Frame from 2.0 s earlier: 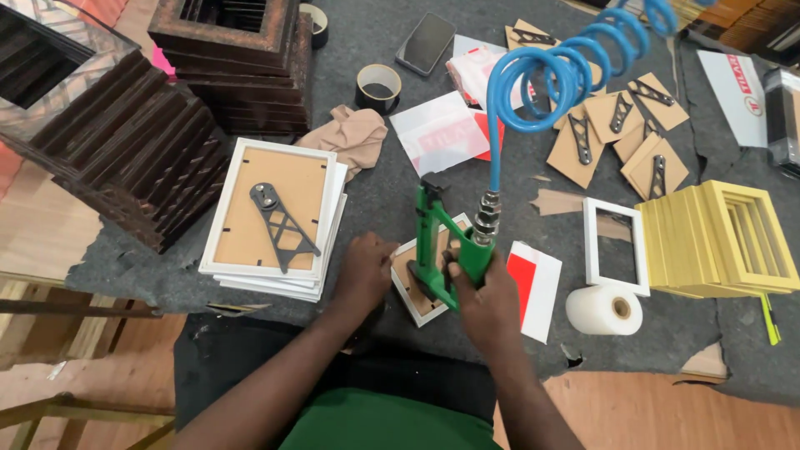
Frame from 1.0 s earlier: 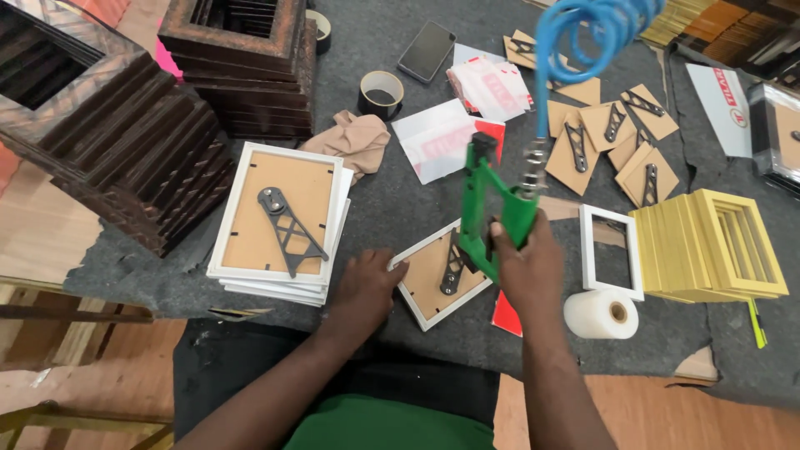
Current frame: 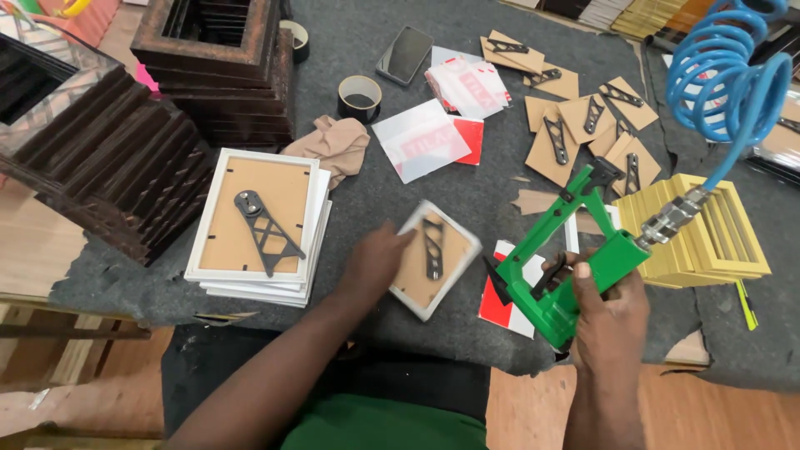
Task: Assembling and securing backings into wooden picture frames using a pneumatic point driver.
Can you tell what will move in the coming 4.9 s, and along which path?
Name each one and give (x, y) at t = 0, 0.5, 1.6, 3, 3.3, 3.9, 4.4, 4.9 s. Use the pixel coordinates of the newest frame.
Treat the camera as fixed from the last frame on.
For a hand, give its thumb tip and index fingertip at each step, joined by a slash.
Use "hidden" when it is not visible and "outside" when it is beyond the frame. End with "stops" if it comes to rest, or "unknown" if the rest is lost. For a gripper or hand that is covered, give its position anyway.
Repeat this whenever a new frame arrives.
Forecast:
green pneumatic point driver with blue hose: (569, 256) (465, 218) (539, 232) (516, 252) stops
white picture frame with yellow-patched insert: (431, 259) (428, 271) (428, 271) (451, 256) (382, 224) (253, 232) (261, 222) (261, 222)
left hand: (396, 246)/(413, 234) (401, 245)/(391, 221) (401, 251)/(406, 235) (421, 260)/(438, 260) (339, 243)/(343, 212) (207, 228)/(202, 220) (309, 322)/(315, 302) (398, 339)/(396, 338)
right hand: (579, 263)/(586, 256) (469, 227)/(486, 214) (542, 212)/(549, 209) (488, 234)/(475, 226) (428, 215)/(416, 207) (284, 225)/(310, 184) (498, 212)/(500, 207) (573, 255)/(576, 247)

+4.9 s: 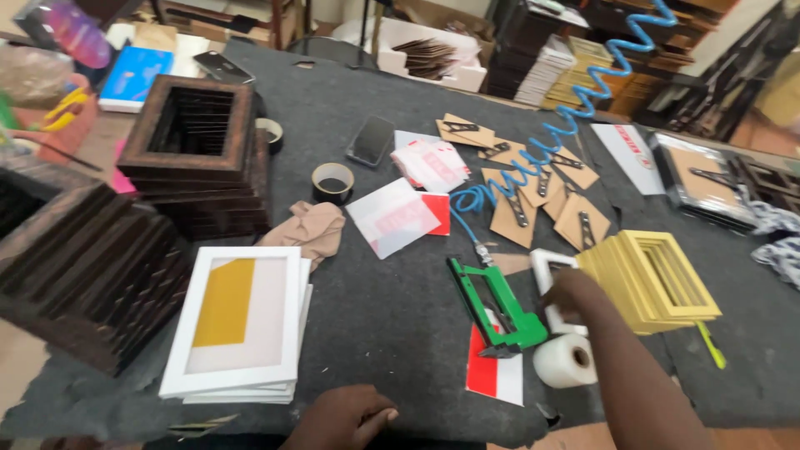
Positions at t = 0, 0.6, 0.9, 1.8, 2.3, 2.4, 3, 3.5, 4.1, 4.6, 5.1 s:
white picture frame: (556, 288) (386, 325) (383, 328) (387, 325) (386, 324) (386, 324) (389, 321) (389, 321) (386, 321) (391, 321) (396, 325)
translucent plastic pane: (391, 216) (391, 216) (395, 221) (388, 322) (386, 322) (385, 323) (389, 320) (389, 320) hidden hidden hidden
brown backing board with black stand: (514, 216) (514, 216) (514, 216) (514, 216) (514, 216) (514, 216) (521, 213) (527, 246) (381, 320) (389, 320) (391, 328)
left hand: (392, 420)/(389, 418) (375, 373)/(367, 344) (371, 375)/(364, 361) (350, 360)/(349, 326) (351, 361)/(348, 326) (350, 361)/(347, 325) (361, 364)/(350, 325) (355, 354)/(348, 318) (349, 354)/(348, 321) (353, 355)/(352, 320) (357, 344)/(353, 326)
right hand: (549, 305)/(551, 296) (424, 307)/(424, 320) (411, 237)/(414, 248) (413, 319)/(412, 312) (396, 341)/(415, 306) (396, 348)/(410, 304) (521, 215)/(526, 215) (520, 244)/(520, 244) (386, 325)/(393, 303) (403, 312)/(413, 292) (503, 293)/(516, 289)

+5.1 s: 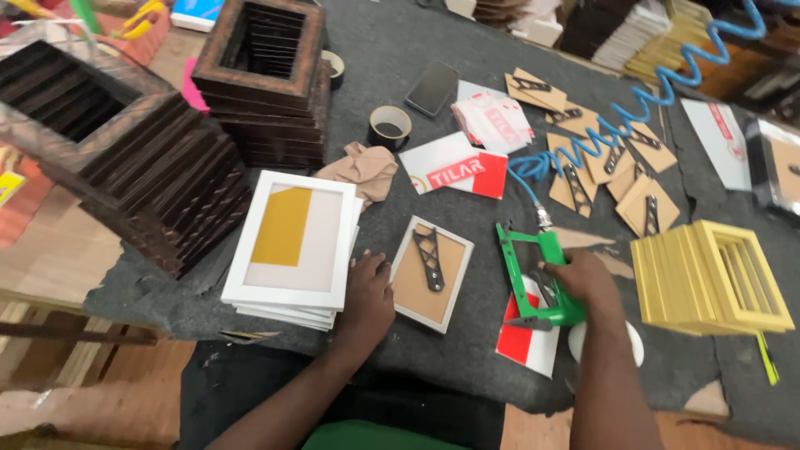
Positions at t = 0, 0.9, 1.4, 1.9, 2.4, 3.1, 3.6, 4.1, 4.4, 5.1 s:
green pneumatic point driver with blue hose: (540, 278) (428, 265) (430, 240) (429, 219) (437, 223) (554, 286) (493, 245) (487, 236) (539, 267) (465, 274)
white picture frame: (429, 274) (420, 278) (425, 276) (428, 276) (427, 278) (443, 274) (451, 293) (455, 296) (456, 293) (451, 303)
brown backing board with black stand: (429, 273) (419, 276) (422, 280) (428, 277) (426, 278) (444, 275) (455, 295) (458, 297) (458, 296) (452, 306)
left hand: (388, 284)/(387, 266) (381, 283)/(386, 262) (383, 284)/(391, 263) (383, 286)/(391, 264) (389, 295)/(397, 280) (415, 277)/(418, 266) (437, 263)/(436, 244) (430, 260)/(441, 244) (434, 263)/(444, 256) (420, 298)/(419, 285)
right hand: (544, 263)/(559, 262) (433, 276)/(441, 259) (437, 252)/(452, 229) (436, 227)/(457, 193) (443, 234)/(464, 216) (554, 286)/(562, 276) (488, 250)/(509, 241) (486, 238)/(502, 227) (539, 263)/(550, 251) (465, 278)/(481, 263)

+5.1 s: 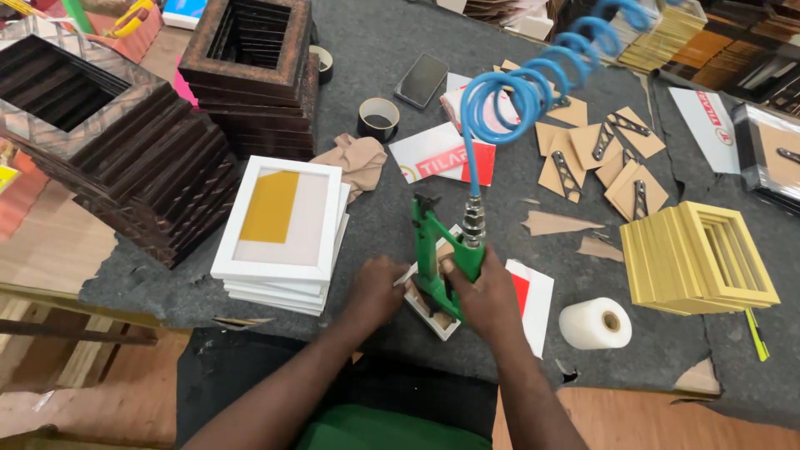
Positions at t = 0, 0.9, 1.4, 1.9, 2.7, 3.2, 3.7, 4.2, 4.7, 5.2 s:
green pneumatic point driver with blue hose: (446, 256) (478, 207) (497, 230) (517, 244) (473, 232) (544, 234) (511, 235) stops
white picture frame: (438, 290) (451, 278) (446, 275) (431, 273) (441, 292) (439, 293) (431, 297) (456, 289) (301, 183) (265, 254)
brown backing board with black stand: (436, 290) (450, 278) (445, 277) (431, 273) (441, 293) (439, 293) (431, 297) (456, 289) (301, 183) (265, 268)
left hand: (406, 285)/(405, 273) (400, 289)/(417, 273) (413, 287)/(417, 276) (437, 337)/(424, 333) (394, 286)/(407, 266) (398, 288)/(407, 267) (403, 322)/(398, 274) (399, 317)/(370, 260) (246, 223)/(231, 168) (238, 186)/(273, 124)
right hand: (447, 260)/(463, 247) (480, 215)/(499, 199) (504, 228)/(520, 218) (513, 244)/(531, 232) (466, 244)/(480, 230) (552, 224)/(562, 226) (461, 280)/(462, 260) (484, 266)/(480, 260) (363, 187)/(362, 167) (340, 242)/(351, 220)

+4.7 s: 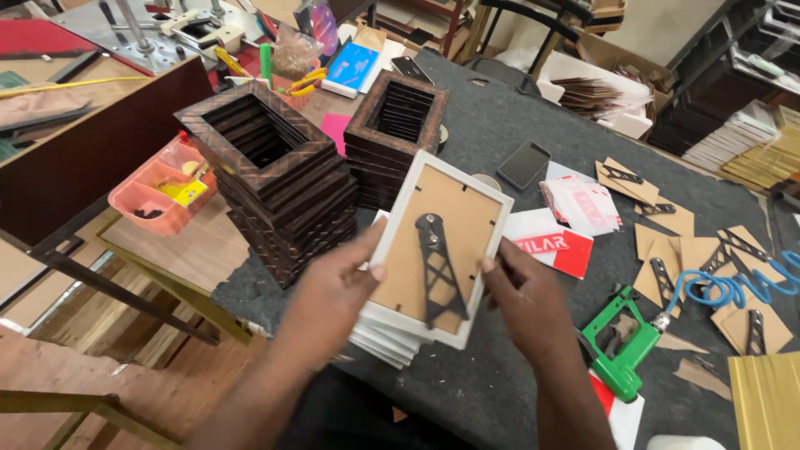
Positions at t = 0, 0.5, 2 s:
white picture frame: (438, 247) (418, 309) (397, 265)
brown backing board with black stand: (438, 247) (415, 321) (397, 265)
left hand: (391, 274)/(382, 224) (425, 253)/(462, 209) (346, 235)/(372, 255)
right hand: (492, 261)/(489, 241) (474, 310)/(484, 291) (424, 299)/(410, 295)

